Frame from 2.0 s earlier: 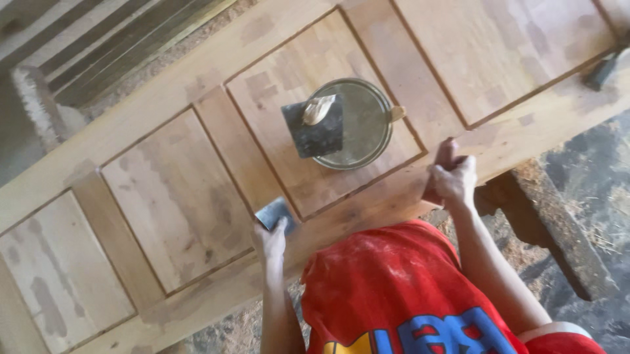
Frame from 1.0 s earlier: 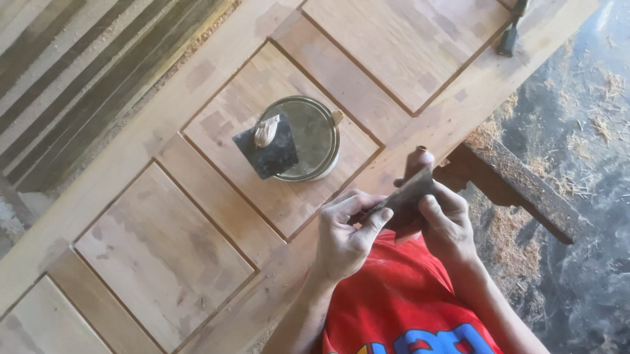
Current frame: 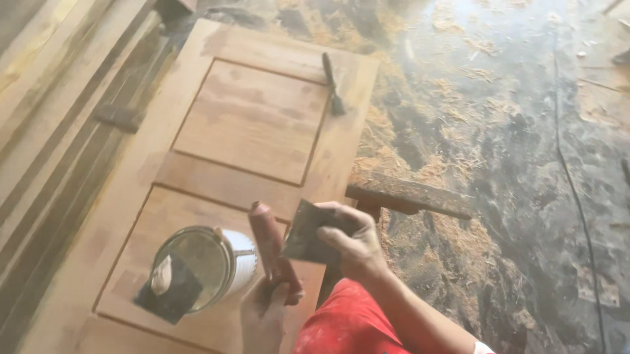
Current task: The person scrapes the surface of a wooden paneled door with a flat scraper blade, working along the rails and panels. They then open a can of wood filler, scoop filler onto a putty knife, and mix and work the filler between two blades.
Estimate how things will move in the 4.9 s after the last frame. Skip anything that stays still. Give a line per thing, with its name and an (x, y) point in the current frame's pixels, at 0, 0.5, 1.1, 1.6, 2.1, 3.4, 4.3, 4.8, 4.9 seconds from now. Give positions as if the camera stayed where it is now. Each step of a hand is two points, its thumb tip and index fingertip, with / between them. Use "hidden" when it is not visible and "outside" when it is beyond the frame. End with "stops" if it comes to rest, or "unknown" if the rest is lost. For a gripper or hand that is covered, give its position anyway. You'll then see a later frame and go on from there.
plain metal scraper blade: (313, 233) (347, 251) (313, 247) (331, 262) (350, 243) (335, 243) (320, 256) (318, 250) (316, 249)
red hardener tube: (274, 252) (301, 235) (328, 240) (300, 236) (246, 232) (272, 286) (256, 294) (250, 289) (250, 292)
left hand: (284, 283)/(290, 276) (302, 263)/(306, 256) (324, 265)/(308, 265) (282, 236)/(300, 233) (274, 210)/(280, 201) (274, 278)/(279, 272) (258, 278)/(260, 284) (253, 277)/(252, 280) (255, 280)/(247, 271)
right hand: (323, 232)/(314, 214) (360, 244)/(349, 242) (334, 245)/(334, 241) (328, 244)/(334, 251) (351, 247)/(354, 207) (328, 235)/(322, 212) (311, 252)/(301, 227) (309, 246)/(299, 220) (307, 246)/(296, 221)

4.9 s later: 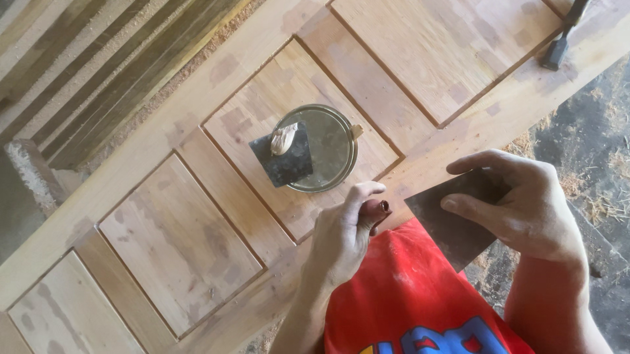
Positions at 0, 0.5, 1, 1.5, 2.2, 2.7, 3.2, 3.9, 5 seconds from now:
plain metal scraper blade: (457, 215) (443, 224) (444, 223) (444, 223) (441, 224) (436, 226) (439, 227) (499, 156) (423, 219)
metal blade with a blob of filler: (282, 154) (282, 154) (282, 154) (282, 154) (282, 154) (282, 154) (282, 154) (282, 154) (237, 277)
red hardener tube: (371, 213) (368, 219) (374, 218) (374, 217) (376, 217) (375, 216) (386, 218) (395, 159) (352, 225)
left hand: (383, 206)/(378, 191) (382, 206)/(381, 207) (386, 205)/(383, 207) (384, 205)/(382, 204) (377, 208)/(381, 207) (366, 216)/(377, 213) (396, 212)/(396, 210) (395, 163)/(386, 141) (232, 276)/(234, 256)
right hand: (449, 205)/(452, 173) (437, 212)/(440, 181) (440, 210)/(444, 180) (439, 208)/(443, 178) (434, 211)/(438, 181) (430, 213)/(434, 185) (435, 213)/(440, 193) (502, 136)/(506, 122) (445, 213)/(437, 200)

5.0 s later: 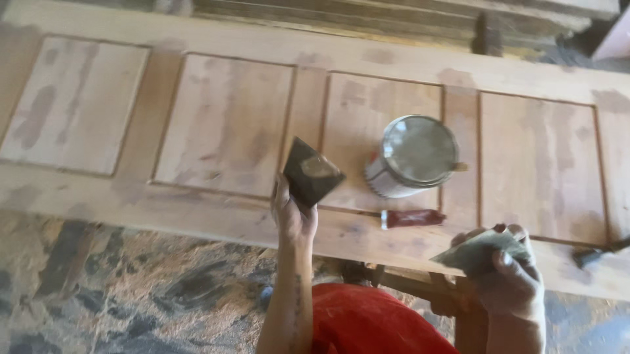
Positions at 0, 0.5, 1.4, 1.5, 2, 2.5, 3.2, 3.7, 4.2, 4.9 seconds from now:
plain metal scraper blade: (477, 254) (79, 338) outside outside outside outside outside outside outside outside
metal blade with a blob of filler: (310, 173) outside outside outside outside outside outside outside outside outside
left hand: (276, 176)/(287, 166) outside outside outside outside outside outside outside outside outside
right hand: (503, 259)/(500, 249) (99, 307)/(74, 349) outside outside outside outside outside outside outside outside

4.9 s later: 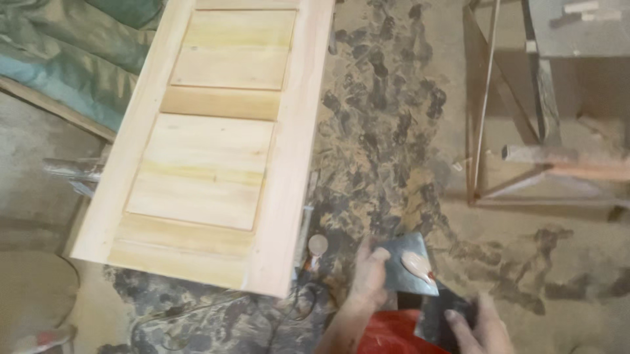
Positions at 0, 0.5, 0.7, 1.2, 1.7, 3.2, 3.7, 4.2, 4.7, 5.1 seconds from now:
plain metal scraper blade: (445, 317) (481, 137) (450, 105) (422, 9) outside outside outside outside outside outside
metal blade with a blob of filler: (408, 265) (388, 153) (373, 108) (341, 34) (299, 30) outside outside outside outside outside
left hand: (385, 254)/(383, 234) (366, 157)/(374, 143) (353, 108)/(364, 95) (323, 40)/(328, 32) (290, 34)/(287, 35) outside outside outside outside outside
right hand: (453, 314)/(465, 300) (488, 130)/(486, 124) (456, 95)/(453, 93) outside outside outside outside outside outside outside

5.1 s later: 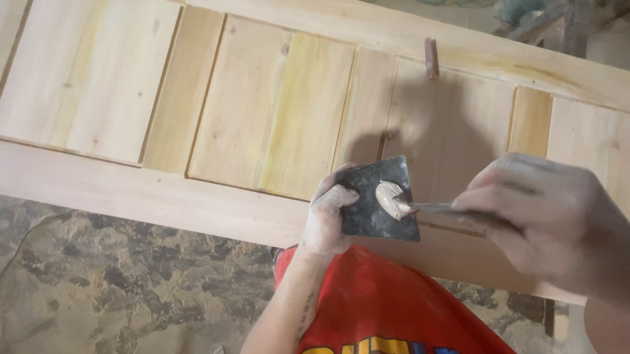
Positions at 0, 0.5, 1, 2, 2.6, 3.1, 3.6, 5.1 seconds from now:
plain metal scraper blade: (458, 211) (424, 222) (418, 188) (406, 222) (420, 201) (413, 216) (410, 221) (424, 193)
metal blade with a blob of filler: (379, 200) (368, 197) (367, 195) (355, 192) (360, 196) (358, 192) (361, 190) (373, 199)
left hand: (348, 193)/(361, 166) (345, 201)/(362, 174) (346, 198)/(368, 175) (337, 200)/(359, 174) (338, 203)/(361, 173) (339, 201)/(362, 172) (340, 202)/(363, 175) (350, 199)/(369, 180)
right hand: (473, 226)/(467, 207) (447, 248)/(422, 220) (436, 218)/(417, 197) (424, 240)/(404, 218) (435, 221)/(410, 201) (443, 236)/(406, 214) (431, 233)/(403, 216) (425, 216)/(428, 201)

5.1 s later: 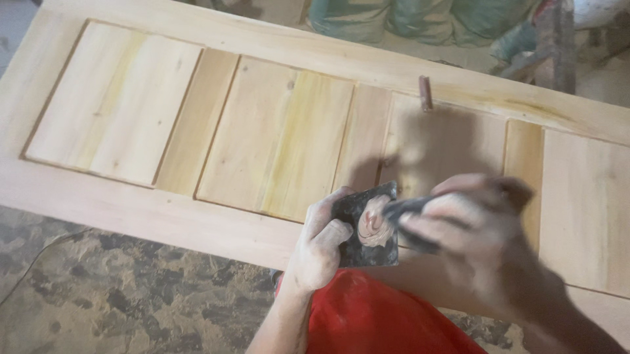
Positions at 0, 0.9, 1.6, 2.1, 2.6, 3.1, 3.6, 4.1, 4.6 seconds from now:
plain metal scraper blade: (413, 221) (408, 255) (427, 217) (428, 236) (413, 265) (412, 248) (435, 228) (440, 241) (435, 268)
metal blade with a blob of filler: (366, 226) (362, 224) (368, 223) (370, 225) (372, 226) (374, 227) (377, 229) (380, 231) (386, 235)
left hand: (345, 226)/(363, 208) (341, 229)/(364, 211) (347, 225)/(369, 208) (351, 229)/(372, 210) (353, 232)/(373, 216) (353, 231)/(375, 214) (349, 230)/(370, 206) (358, 234)/(380, 217) (366, 239)/(389, 223)
right hand: (415, 244)/(416, 229) (427, 276)/(411, 256) (425, 238)/(421, 213) (425, 252)/(419, 233) (422, 285)/(408, 261) (435, 257)/(418, 242) (438, 244)/(435, 229) (442, 256)/(433, 242) (447, 279)/(426, 259)

